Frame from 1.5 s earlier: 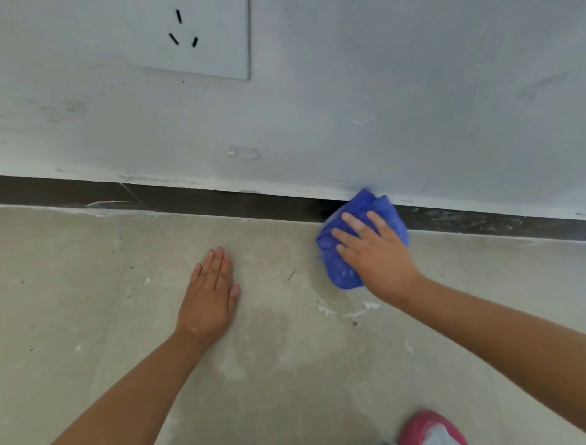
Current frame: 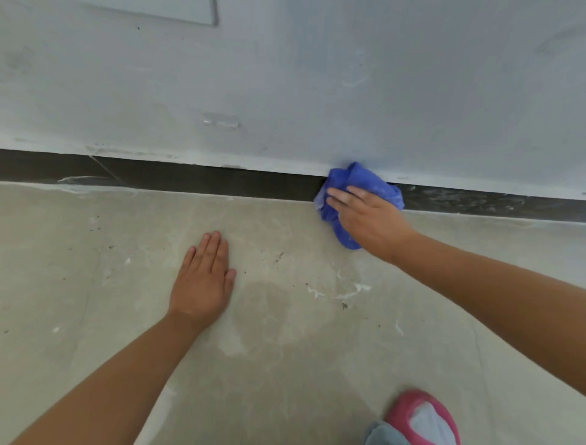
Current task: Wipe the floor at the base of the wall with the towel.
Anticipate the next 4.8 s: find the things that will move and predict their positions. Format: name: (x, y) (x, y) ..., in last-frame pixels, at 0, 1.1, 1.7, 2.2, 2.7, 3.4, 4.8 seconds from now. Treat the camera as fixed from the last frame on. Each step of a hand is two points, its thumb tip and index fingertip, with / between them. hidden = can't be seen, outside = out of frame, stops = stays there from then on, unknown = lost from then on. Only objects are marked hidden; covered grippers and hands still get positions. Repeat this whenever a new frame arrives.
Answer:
blue towel: (357, 202) (436, 208) (379, 194) (437, 206) (432, 200) (374, 200) (517, 224)
left hand: (230, 272)/(216, 257) (299, 261)/(285, 224) (335, 255)/(309, 229) (356, 261)/(332, 231) (332, 270)/(310, 240) (333, 261)/(313, 231) (451, 293)/(408, 248)
right hand: (366, 247)/(359, 231) (440, 256)/(435, 239) (374, 226)/(356, 206) (436, 233)/(417, 217) (424, 221)/(417, 224) (365, 225)/(348, 201) (508, 260)/(500, 240)

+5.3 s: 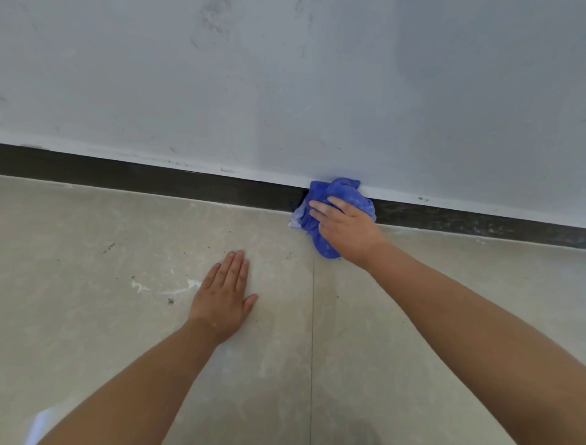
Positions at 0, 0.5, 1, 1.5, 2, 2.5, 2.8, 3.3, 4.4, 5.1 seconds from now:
blue towel: (333, 214) (369, 235) (346, 216) (377, 233) (344, 216) (411, 257) (321, 223) (425, 233) (426, 233) (480, 229)
right hand: (332, 230)/(317, 216) (387, 281)/(369, 256) (350, 252)/(341, 241) (385, 249)/(371, 241) (345, 240)/(326, 216) (424, 295)/(403, 261) (318, 249)/(314, 238) (430, 258)/(414, 244) (418, 258)/(396, 232) (473, 252)/(451, 232)

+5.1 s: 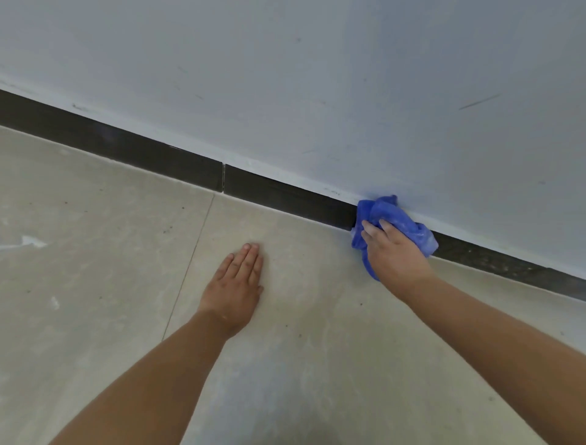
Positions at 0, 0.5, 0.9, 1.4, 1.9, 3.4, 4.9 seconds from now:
blue towel: (391, 234) (320, 223) (414, 246) (368, 244) (388, 237) (485, 281) (456, 282)
left hand: (259, 287)/(262, 245) (264, 282)/(255, 249) (293, 296)/(285, 260) (322, 297)/(297, 257) (309, 292)/(299, 257) (334, 293)/(325, 257) (388, 327)/(365, 307)
right hand: (379, 258)/(364, 234) (301, 238)/(290, 210) (400, 263)/(382, 236) (351, 258)/(337, 238) (378, 263)/(371, 236) (475, 310)/(463, 281) (463, 322)/(449, 291)

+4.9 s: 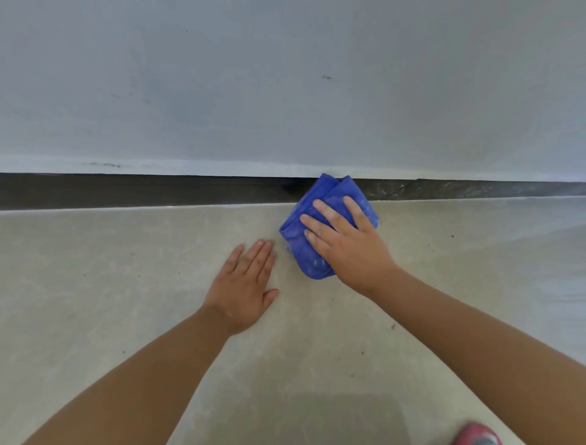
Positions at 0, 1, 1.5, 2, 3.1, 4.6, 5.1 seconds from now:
blue towel: (328, 224) (352, 206) (386, 191) (426, 215) (436, 212) (429, 198) (488, 204)
left hand: (268, 299)/(250, 282) (324, 268)/(297, 239) (319, 280)/(291, 251) (341, 241)/(318, 213) (356, 257)/(332, 230) (386, 275)/(356, 246) (398, 263)/(363, 233)
right hand: (344, 265)/(322, 236) (352, 231)/(329, 214) (391, 222)/(371, 209) (427, 238)/(407, 222) (434, 229)/(412, 210) (428, 210)/(410, 190) (508, 226)/(490, 213)

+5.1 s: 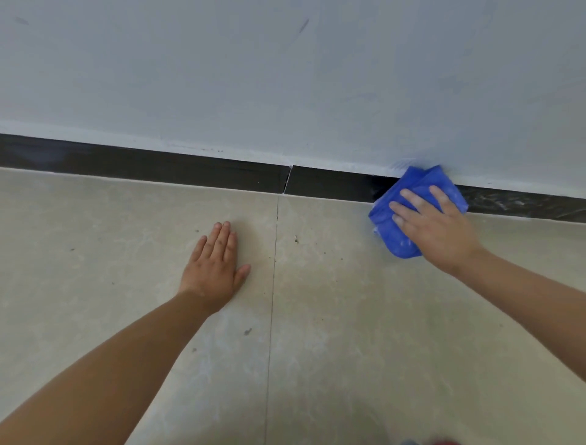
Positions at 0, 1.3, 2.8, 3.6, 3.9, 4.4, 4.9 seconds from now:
blue towel: (418, 209) (370, 204) (464, 212) (500, 212) (495, 221) (512, 210) (518, 236)
left hand: (255, 257)/(232, 221) (326, 268)/(286, 260) (391, 237)/(373, 207) (394, 241)/(368, 213) (393, 239)/(364, 212) unknown
right hand: (443, 240)/(418, 220) (368, 247)/(365, 224) (463, 233)/(442, 211) (530, 240)/(506, 220) (523, 253)/(500, 234) (506, 224)/(481, 206) (534, 260)/(522, 249)

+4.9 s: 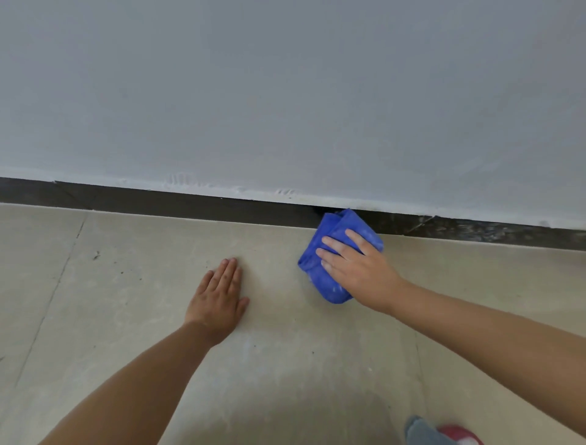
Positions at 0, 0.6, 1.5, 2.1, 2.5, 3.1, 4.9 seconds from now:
blue towel: (339, 253) (421, 233) (453, 241) (378, 234) (386, 229) (405, 233) (464, 238)
right hand: (355, 279)/(340, 267) (441, 271)/(424, 244) (467, 281)/(459, 259) (396, 269)/(381, 250) (384, 244)/(362, 232) (405, 250)/(381, 234) (483, 282)/(466, 285)

